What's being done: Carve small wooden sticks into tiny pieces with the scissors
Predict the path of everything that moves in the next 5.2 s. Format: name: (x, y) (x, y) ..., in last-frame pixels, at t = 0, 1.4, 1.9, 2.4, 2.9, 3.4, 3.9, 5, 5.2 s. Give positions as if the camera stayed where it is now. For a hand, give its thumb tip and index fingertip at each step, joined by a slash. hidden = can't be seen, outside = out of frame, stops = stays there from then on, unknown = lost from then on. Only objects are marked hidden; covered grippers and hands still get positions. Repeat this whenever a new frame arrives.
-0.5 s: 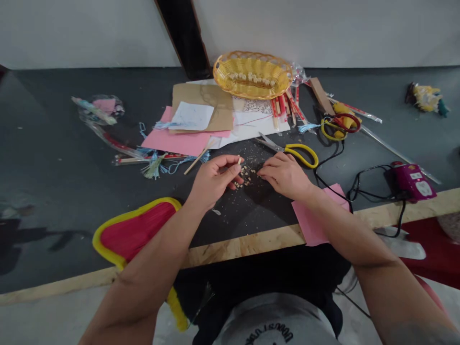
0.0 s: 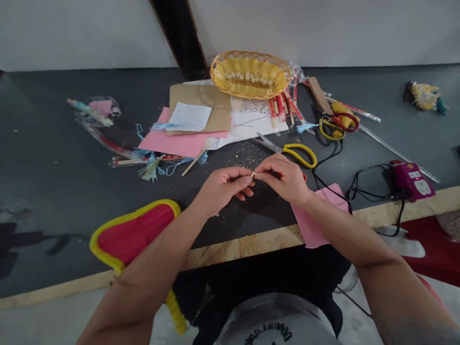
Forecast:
small wooden stick piece: (254, 174) (255, 176) (240, 163) (237, 159) (232, 158) (236, 161) stops
red-handled scissors: (304, 177) (304, 177) (283, 165) (280, 161) (263, 170) (258, 177) (258, 179) stops
left hand: (257, 179)/(257, 178) (256, 178)/(256, 180) (244, 165)/(244, 166) (241, 161)/(240, 163) (238, 159)/(236, 162) (242, 163)/(239, 163) (241, 163)/(238, 164) (243, 171)/(238, 169) (242, 168)/(238, 170)
right hand: (255, 174)/(256, 175) (256, 176)/(257, 177) (271, 163)/(268, 160) (285, 163)/(286, 147) (259, 195)/(260, 146) (252, 205)/(250, 158) (250, 196)/(249, 158) (249, 199)/(248, 161) (250, 196)/(249, 162)

